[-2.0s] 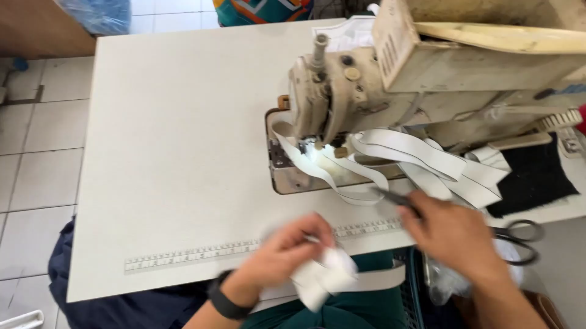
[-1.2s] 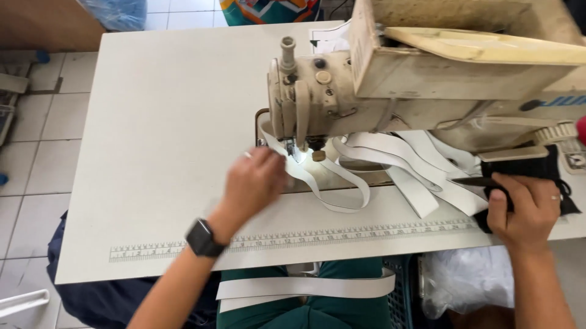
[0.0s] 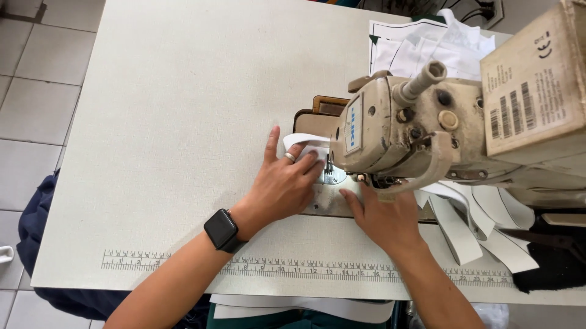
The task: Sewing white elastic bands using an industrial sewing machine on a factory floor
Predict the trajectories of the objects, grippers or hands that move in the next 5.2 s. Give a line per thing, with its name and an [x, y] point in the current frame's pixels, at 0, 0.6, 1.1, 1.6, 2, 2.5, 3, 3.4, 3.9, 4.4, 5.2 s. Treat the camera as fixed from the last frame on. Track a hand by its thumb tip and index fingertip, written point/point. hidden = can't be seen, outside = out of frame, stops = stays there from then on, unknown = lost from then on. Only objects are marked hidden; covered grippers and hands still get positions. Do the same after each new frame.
white elastic band: [316, 150] [336, 168] [336, 209] [323, 201] [320, 186] [317, 182] [321, 190] [330, 176] [328, 169] [312, 145] [324, 178]
left hand: [310, 180]/[322, 167] [349, 236]/[359, 178] [348, 224]/[350, 198] [337, 226]/[324, 186] [328, 213]/[319, 179] [321, 198]/[318, 166] [329, 220]/[321, 192] [320, 192]/[316, 177] [319, 194]/[313, 183] [317, 186]/[317, 161] [331, 223]/[312, 194]
right hand: [340, 186]/[360, 183] [357, 198]/[360, 196] [353, 200]/[351, 185] [341, 202]/[338, 181] [340, 209]/[340, 189] [335, 207]/[341, 193] [342, 206]/[338, 190] [325, 222]/[322, 194] [333, 210]/[336, 181] [345, 193]/[360, 175] [330, 217]/[333, 191]

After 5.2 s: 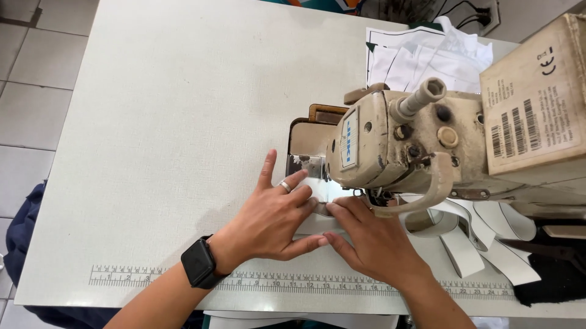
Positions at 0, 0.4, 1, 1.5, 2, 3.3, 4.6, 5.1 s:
white elastic band: [322, 192] [316, 189] [314, 176] [333, 193] [325, 183] [355, 192] stops
white elastic band: [302, 317] [302, 317] [302, 317] [302, 317] [302, 317] outside hidden hidden
left hand: [329, 244]/[310, 210] [325, 234]/[306, 201] [322, 226]/[316, 182] [320, 204]/[309, 196] [320, 214]/[314, 194] [282, 313]/[282, 314] unknown
right hand: [329, 234]/[331, 207] [323, 230]/[326, 204] [330, 228]/[333, 199] [326, 232]/[334, 210] [334, 216]/[347, 198] outside unknown

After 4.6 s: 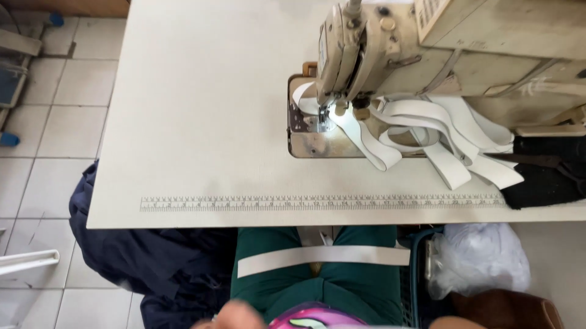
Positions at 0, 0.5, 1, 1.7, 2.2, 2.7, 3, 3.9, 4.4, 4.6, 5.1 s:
white elastic band: [348, 126] [348, 126] [348, 126] [348, 126] [348, 126] [348, 126] [348, 126] [348, 126] [348, 126] [348, 126] [304, 85]
white elastic band: hidden hidden [338, 287] [334, 253] [319, 183] [318, 167] [318, 168] [309, 164] [304, 148] [303, 145] [313, 152]

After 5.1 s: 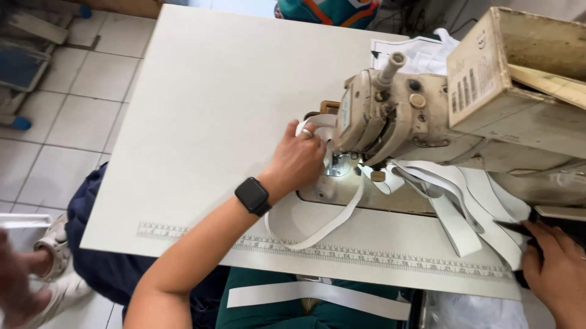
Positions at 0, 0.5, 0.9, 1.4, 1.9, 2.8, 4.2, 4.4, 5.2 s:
black tailor's scissors: [545, 238] [567, 248] [388, 219] [466, 279] outside [533, 230] stops
white elastic band: [316, 126] [287, 142] [262, 144] [313, 197] [453, 196] hidden hidden hidden hidden
white elastic band: [316, 196] [356, 199] [352, 187] [352, 187] [352, 187] [332, 159] [342, 164] [342, 186] [324, 166]
left hand: [319, 156]/[318, 153] [310, 172]/[310, 168] [309, 186]/[301, 169] [321, 232]/[323, 231] [433, 174]/[415, 162] [319, 180]/[322, 173] [326, 178]/[334, 168] [339, 197]/[347, 177] [325, 185]/[312, 171]
right hand: [534, 247]/[528, 221] [557, 252]/[550, 234] [347, 200]/[350, 198] [425, 236]/[420, 226] [574, 256]/[564, 241] [335, 196]/[341, 172] [336, 189]/[347, 174] [338, 207]/[342, 203] [333, 186]/[339, 170]

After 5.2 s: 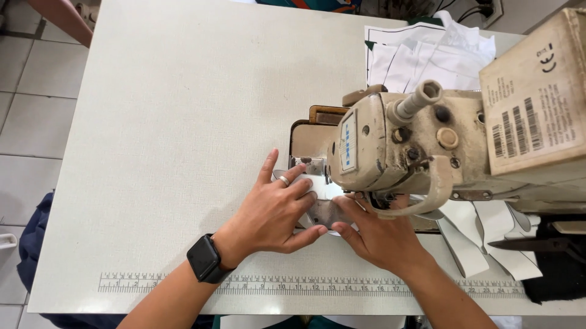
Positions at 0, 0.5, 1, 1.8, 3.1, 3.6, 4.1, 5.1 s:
white elastic band: [320, 192] [313, 172] [326, 185] [311, 176] [312, 144] stops
white elastic band: [311, 319] [311, 319] hidden hidden hidden [305, 303] [295, 312] [323, 325]
left hand: [326, 231]/[308, 203] [315, 199]/[313, 173] [326, 213]/[328, 192] [326, 226]/[319, 209] unknown
right hand: [334, 224]/[340, 200] [337, 219]/[336, 190] [333, 243]/[329, 207] [341, 224]/[349, 195] unknown

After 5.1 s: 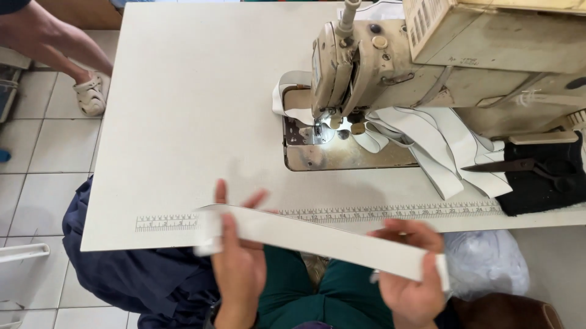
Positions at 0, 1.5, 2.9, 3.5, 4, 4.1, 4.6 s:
black tailor's scissors: [526, 166] [526, 166] [526, 166] [526, 166] [526, 166] [524, 169] [520, 196]
white elastic band: [302, 111] [302, 111] [302, 111] [290, 89] [278, 118] [274, 121] [255, 128]
white elastic band: [322, 239] [333, 180] [306, 168] [303, 149] [341, 178] [343, 178] [346, 172]
left hand: [224, 214]/[220, 186] [318, 158]/[315, 155] [315, 146]/[309, 146] [299, 118]/[301, 102] [299, 151]/[297, 141] [302, 151]/[299, 135] [296, 152]/[281, 150]
right hand: [432, 257]/[411, 227] [325, 155]/[337, 130] [323, 151]/[324, 140] [453, 168]/[441, 159] [525, 183]/[508, 156] [519, 172]/[506, 153] [483, 185]/[476, 166]

